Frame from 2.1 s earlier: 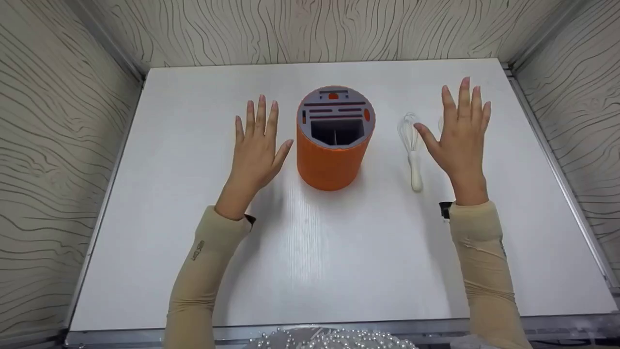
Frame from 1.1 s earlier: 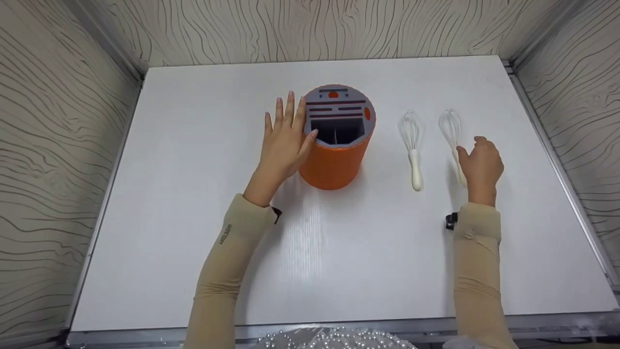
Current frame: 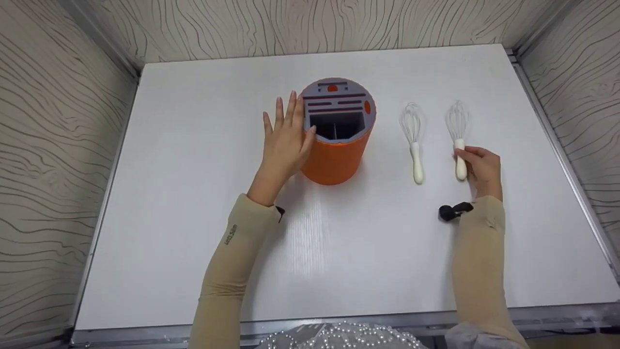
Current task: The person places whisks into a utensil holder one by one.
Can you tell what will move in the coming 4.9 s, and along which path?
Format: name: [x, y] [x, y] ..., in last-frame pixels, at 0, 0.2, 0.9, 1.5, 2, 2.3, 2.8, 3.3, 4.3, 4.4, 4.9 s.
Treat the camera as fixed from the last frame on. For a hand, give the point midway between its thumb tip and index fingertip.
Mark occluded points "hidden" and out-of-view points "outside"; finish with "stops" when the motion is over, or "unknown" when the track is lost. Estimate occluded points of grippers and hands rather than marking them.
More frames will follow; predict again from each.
white wire whisk: [459, 140] [459, 140] [462, 140] [467, 138] [466, 137] [467, 138] [466, 137] [465, 134] [463, 128] stops
right hand: [463, 158] [464, 158] [465, 159] [467, 156] [467, 154] [469, 155] [467, 154] [465, 152] [462, 148] stops

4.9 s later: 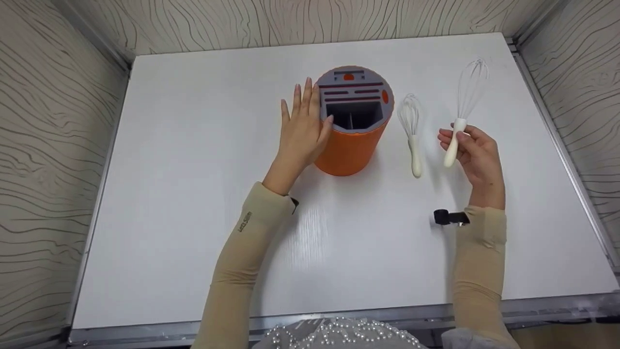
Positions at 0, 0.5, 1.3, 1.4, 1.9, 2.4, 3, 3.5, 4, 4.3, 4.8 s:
white wire whisk: [462, 116] [461, 111] [452, 109] [451, 109] [449, 109] [449, 107] [447, 106] [446, 103] [439, 101] [436, 100] [430, 97]
right hand: [460, 139] [459, 133] [450, 132] [448, 132] [447, 132] [447, 129] [446, 130] [445, 127] [438, 125] [436, 125] [431, 123]

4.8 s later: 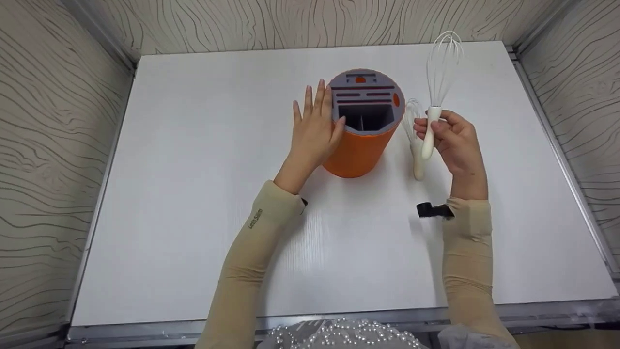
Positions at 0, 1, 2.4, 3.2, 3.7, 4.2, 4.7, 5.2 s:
white wire whisk: [436, 102] [429, 101] [430, 97] [429, 95] [426, 91] [426, 89] [423, 86] [420, 83]
right hand: [436, 127] [429, 127] [429, 124] [427, 121] [423, 119] [423, 118] [419, 115] [416, 112]

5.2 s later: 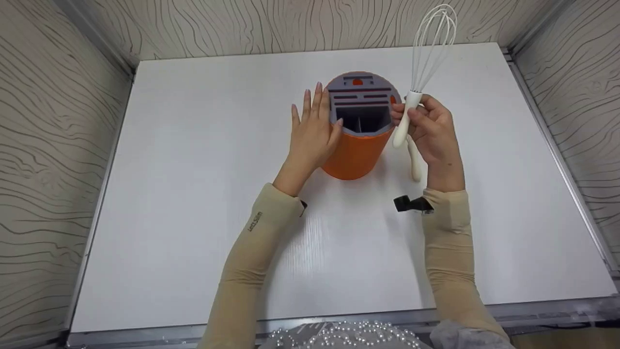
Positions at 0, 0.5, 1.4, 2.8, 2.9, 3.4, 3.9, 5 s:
white wire whisk: [417, 84] [412, 82] [414, 79] [377, 73] [376, 74] [371, 77] [375, 80] [380, 84]
right hand: [413, 113] [409, 112] [407, 107] [373, 102] [372, 102] [371, 103] [374, 105] [379, 103]

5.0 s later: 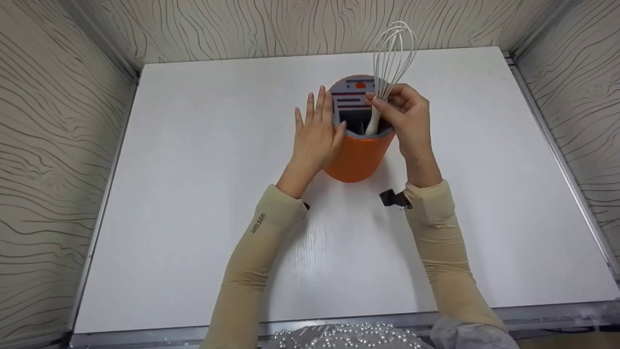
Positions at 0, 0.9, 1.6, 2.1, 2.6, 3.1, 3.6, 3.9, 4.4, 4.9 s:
white wire whisk: [383, 87] [386, 81] [378, 90] [372, 100] [370, 104] [370, 107] [366, 112] [363, 115] [359, 118] [359, 121]
right hand: [382, 106] [384, 98] [377, 103] [373, 108] [373, 109] [374, 109] [373, 111] [373, 111] [371, 113] [433, 123]

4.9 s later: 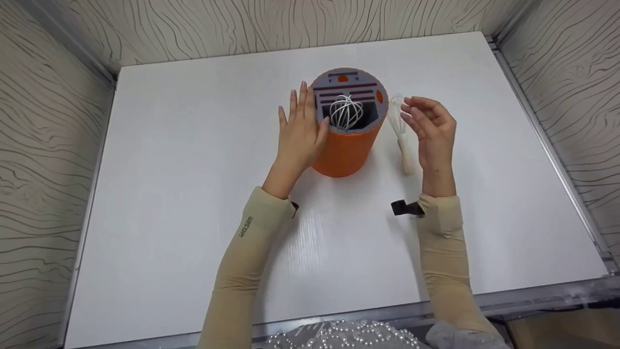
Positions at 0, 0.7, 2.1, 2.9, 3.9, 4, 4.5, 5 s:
white wire whisk: [401, 136] [401, 136] [414, 133] [425, 134] [424, 132] [422, 131] [431, 124] [438, 113]
right hand: [418, 113] [419, 149] [417, 151] [422, 150] [421, 150] [420, 149] [427, 140] [432, 131]

